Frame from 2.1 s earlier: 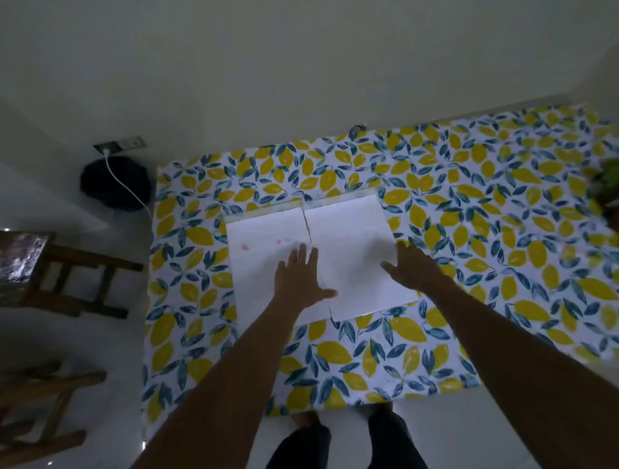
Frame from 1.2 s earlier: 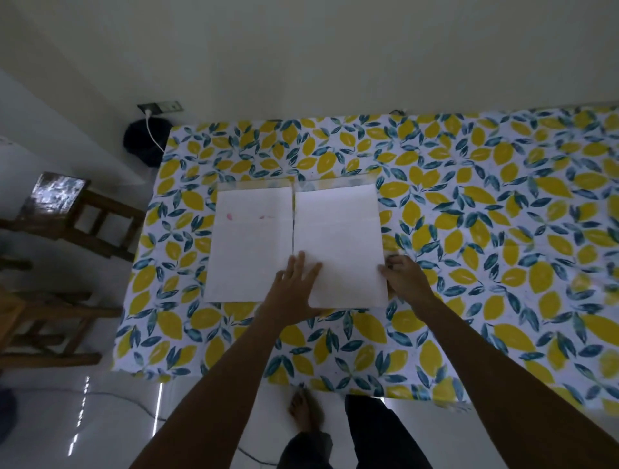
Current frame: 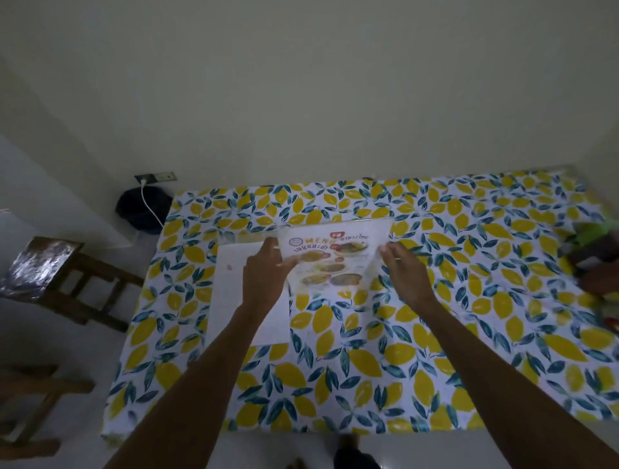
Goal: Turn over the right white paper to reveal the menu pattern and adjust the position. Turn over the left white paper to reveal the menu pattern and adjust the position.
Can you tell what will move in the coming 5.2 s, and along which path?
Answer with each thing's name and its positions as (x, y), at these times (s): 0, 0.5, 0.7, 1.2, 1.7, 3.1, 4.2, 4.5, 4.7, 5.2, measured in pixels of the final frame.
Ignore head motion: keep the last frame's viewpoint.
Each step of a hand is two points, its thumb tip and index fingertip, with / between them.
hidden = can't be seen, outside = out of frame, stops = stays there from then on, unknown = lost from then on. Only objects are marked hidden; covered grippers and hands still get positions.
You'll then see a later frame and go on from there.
Thai food menu sheet: (333, 256) (331, 242) (331, 238) (338, 233) stops
Chinese food menu sheet: (246, 292) (246, 292) (246, 292) (246, 292) (246, 292) (229, 321) (237, 243) stops
left hand: (302, 254)/(284, 254) (307, 272)/(296, 265) (308, 273)/(297, 268) (312, 267)/(300, 260) (273, 282)/(263, 281) (165, 341)/(169, 332) (207, 270)/(205, 267) (206, 274)/(205, 268) (206, 275)/(205, 276) (208, 280)/(207, 275)
right hand: (382, 249)/(381, 256) (370, 270)/(373, 278) (373, 266)/(376, 273) (378, 261)/(383, 269) (359, 281)/(364, 285) (287, 329)/(286, 315) (283, 276)/(284, 285) (281, 273)/(284, 284) (282, 275)/(284, 286) (282, 281)/(283, 283)

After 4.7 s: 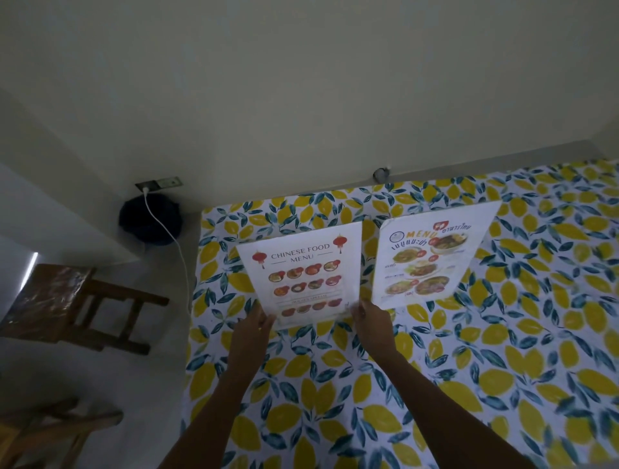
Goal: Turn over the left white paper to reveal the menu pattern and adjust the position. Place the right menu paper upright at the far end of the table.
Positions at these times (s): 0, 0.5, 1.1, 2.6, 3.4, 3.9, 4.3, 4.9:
Thai food menu sheet: (428, 255) (428, 255) (428, 255) (486, 228) outside outside outside outside
left hand: (272, 314)/(269, 315) (275, 319)/(269, 312) (341, 344)/(327, 338) (423, 255)/(416, 252) (618, 166)/(603, 163) (617, 154)/(603, 157) (618, 157)/(604, 159) outside/(603, 164)
right hand: (357, 305)/(361, 319) (358, 313)/(357, 314) (432, 342)/(427, 317) (510, 243)/(514, 245) outside outside outside outside

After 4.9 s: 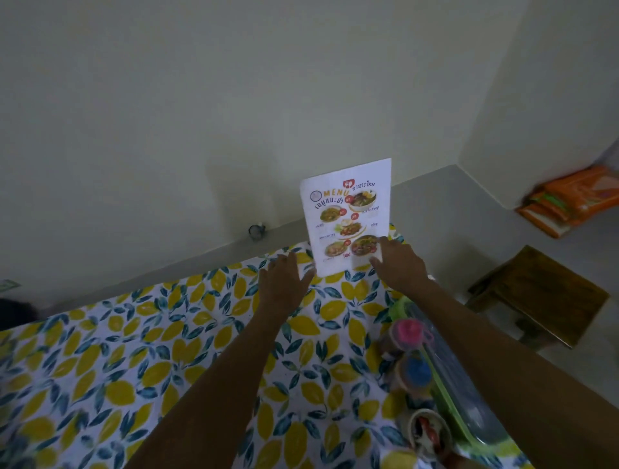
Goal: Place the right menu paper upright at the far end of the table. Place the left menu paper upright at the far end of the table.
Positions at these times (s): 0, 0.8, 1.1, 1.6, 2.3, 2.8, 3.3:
Thai food menu sheet: (348, 219) (192, 380) (192, 380) hidden hidden hidden hidden
left hand: (312, 268)/(294, 259) outside outside outside outside outside outside
right hand: (372, 258)/(383, 243) outside outside outside outside outside outside

